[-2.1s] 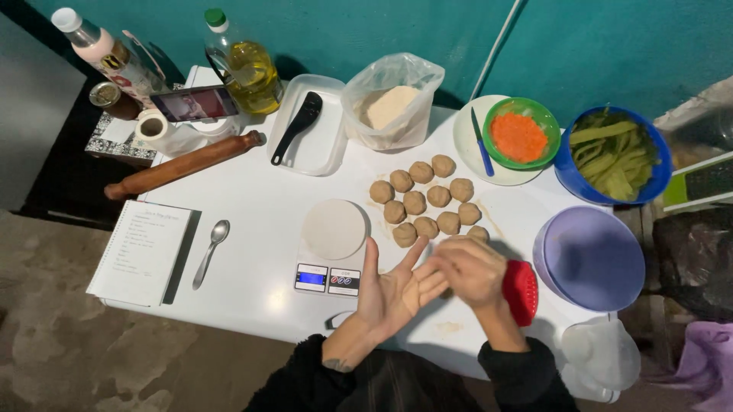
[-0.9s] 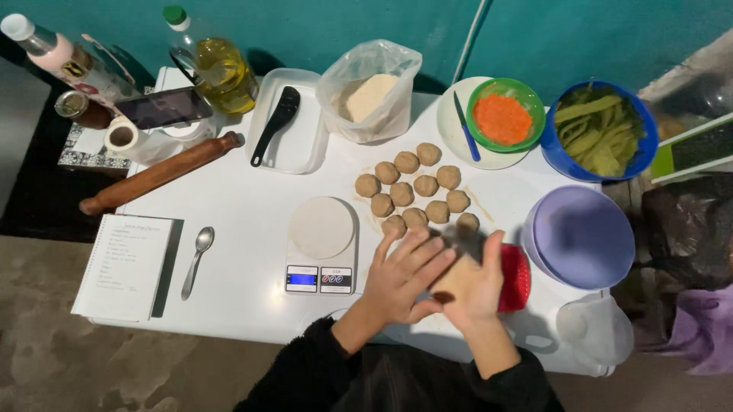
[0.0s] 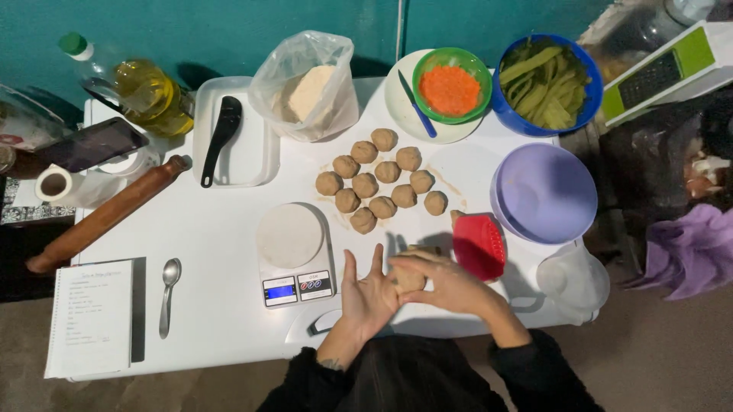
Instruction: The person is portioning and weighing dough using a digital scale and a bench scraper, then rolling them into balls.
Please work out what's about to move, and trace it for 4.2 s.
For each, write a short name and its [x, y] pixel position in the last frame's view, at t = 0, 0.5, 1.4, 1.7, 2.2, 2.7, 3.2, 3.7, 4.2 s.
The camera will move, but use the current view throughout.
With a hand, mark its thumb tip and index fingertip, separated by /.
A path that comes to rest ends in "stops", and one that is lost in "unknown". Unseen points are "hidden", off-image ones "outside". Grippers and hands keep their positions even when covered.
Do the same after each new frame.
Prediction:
dough ball: [409, 278] [418, 218] stops
dough portion: [424, 252] [424, 252] [397, 249] [363, 247] [312, 244] [264, 283] [355, 307] [281, 235] [280, 228]
left hand: [339, 250]/[386, 238] [368, 259]/[386, 256] [408, 263]/[396, 245] [345, 252]/[393, 241] [288, 234]/[309, 240] [240, 282]/[258, 282] [331, 308]/[326, 281] [248, 237]/[241, 227] [192, 284]/[197, 276]
right hand: [402, 296]/[390, 253] [412, 235]/[417, 208] [426, 252]/[435, 227] [375, 241]/[379, 241] [395, 234]/[365, 228] [337, 327]/[348, 292] [353, 303]/[355, 295] [351, 276]/[352, 272] [370, 282]/[375, 275]

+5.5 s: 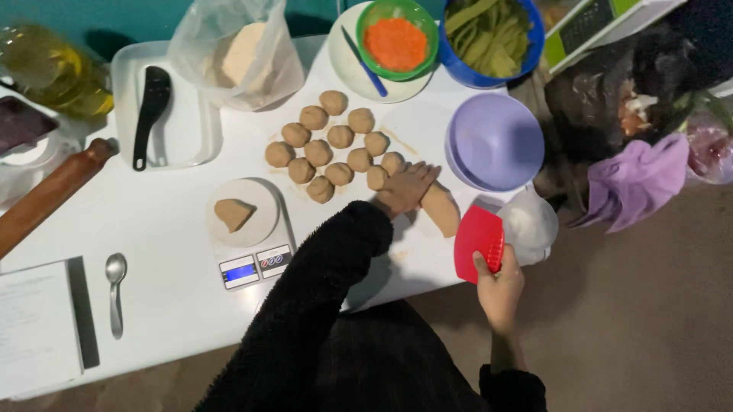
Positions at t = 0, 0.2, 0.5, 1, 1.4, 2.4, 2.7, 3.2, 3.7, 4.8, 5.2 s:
red bench scraper: [479, 244] [487, 261] [410, 247] [385, 234] [381, 236] [369, 243] [372, 238] [341, 252] [335, 253] [376, 246] [367, 238]
dough log: [440, 208] [441, 210] [411, 228] [406, 226] [410, 224] [406, 234] stops
small dough piece: hidden hidden hidden hidden [373, 245] [224, 219] [239, 220] stops
left hand: [425, 203]/[441, 166] [422, 196]/[425, 185] [392, 249]/[376, 225] [379, 250]/[371, 228] [380, 249]/[370, 241] [221, 237]/[211, 212] [287, 251]/[262, 219] [321, 295]/[318, 280] [315, 294]/[313, 279] [364, 258]/[354, 234] [272, 226]/[269, 214]
right hand: [476, 253]/[492, 248] [491, 264]/[503, 259] [413, 247]/[428, 240] [385, 246]/[397, 243] [381, 247]/[392, 244] [368, 249]/[379, 237] [370, 243]/[381, 229] [344, 256]/[350, 241] [341, 256]/[347, 243] [379, 241]/[391, 227] [377, 235]/[387, 235]

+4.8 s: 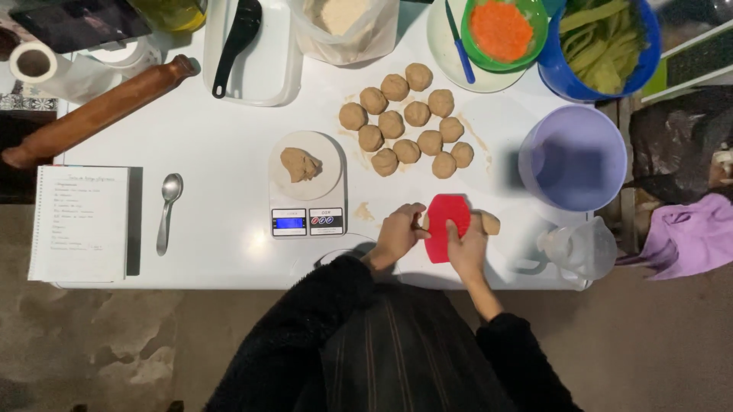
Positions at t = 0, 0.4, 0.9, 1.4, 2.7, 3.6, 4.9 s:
red bench scraper: [448, 227] [445, 217] [412, 221] [389, 236] [399, 253] stops
dough portion: [300, 165] [300, 165] [300, 165] [300, 165] [380, 197] hidden [377, 196]
left hand: [427, 235]/[424, 209] [354, 181]/[355, 168] [327, 192]/[307, 159] [396, 258]/[399, 248] [374, 195]/[389, 186] [397, 186]/[384, 185] [338, 161]/[405, 162]
right hand: [451, 223]/[466, 212] [454, 216]/[463, 219] [419, 223]/[429, 216] [406, 247]/[420, 219] [361, 200]/[361, 177] [447, 215]/[414, 198] [394, 215]/[399, 178]

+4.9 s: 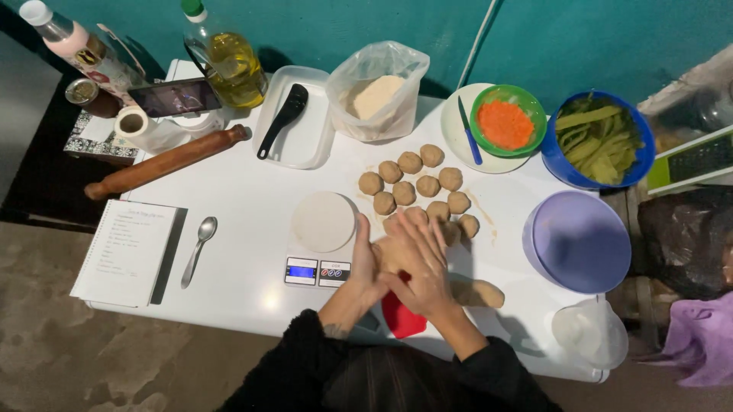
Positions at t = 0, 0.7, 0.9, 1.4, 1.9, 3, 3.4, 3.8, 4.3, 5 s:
red bench scraper: [402, 311] [402, 311] [402, 311] [402, 311] [402, 311] [402, 311] [402, 311] [402, 311] [410, 292] [459, 269]
dough portion: [392, 255] [393, 261] [384, 250] [440, 255] [393, 257] [420, 256] [434, 245] [429, 233] stops
dough log: [475, 294] [475, 294] [475, 294] [475, 294] [475, 294] [475, 294] [475, 294] [475, 294] [475, 294] [475, 279]
left hand: [359, 213]/[416, 221] [387, 253]/[397, 260] [351, 222]/[389, 242] [392, 247]/[401, 218] [356, 216]/[384, 251] [388, 231]/[424, 234] [384, 254]/[397, 258] [389, 261]/[396, 266] [403, 291]/[407, 262] [447, 299]/[448, 270]
right hand: [399, 259]/[408, 230] [446, 237]/[384, 240] [410, 260]/[425, 214] [491, 229]/[451, 258] [420, 270]/[432, 216] [415, 273]/[429, 227] [422, 261]/[431, 234] [420, 254]/[429, 224] [398, 314]/[425, 284] [455, 292]/[468, 292]

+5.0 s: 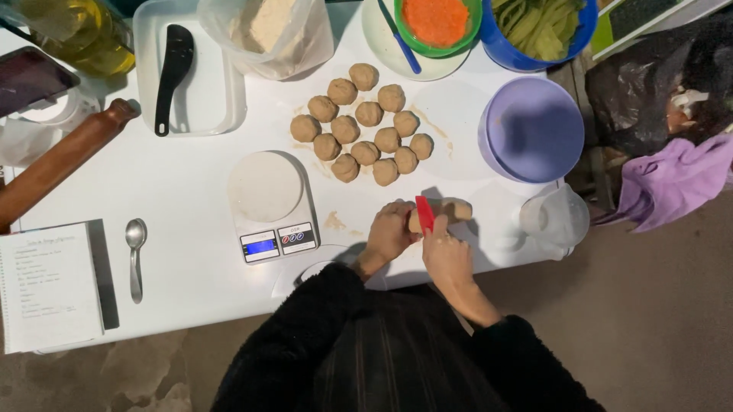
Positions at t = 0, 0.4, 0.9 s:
dough chunk: hidden [410, 213] [369, 209]
left hand: [420, 236]/[414, 207] [416, 222]/[412, 212] [377, 222]/[362, 197]
right hand: [426, 230]/[440, 226] [418, 215]/[428, 218] [435, 224]/[450, 206]

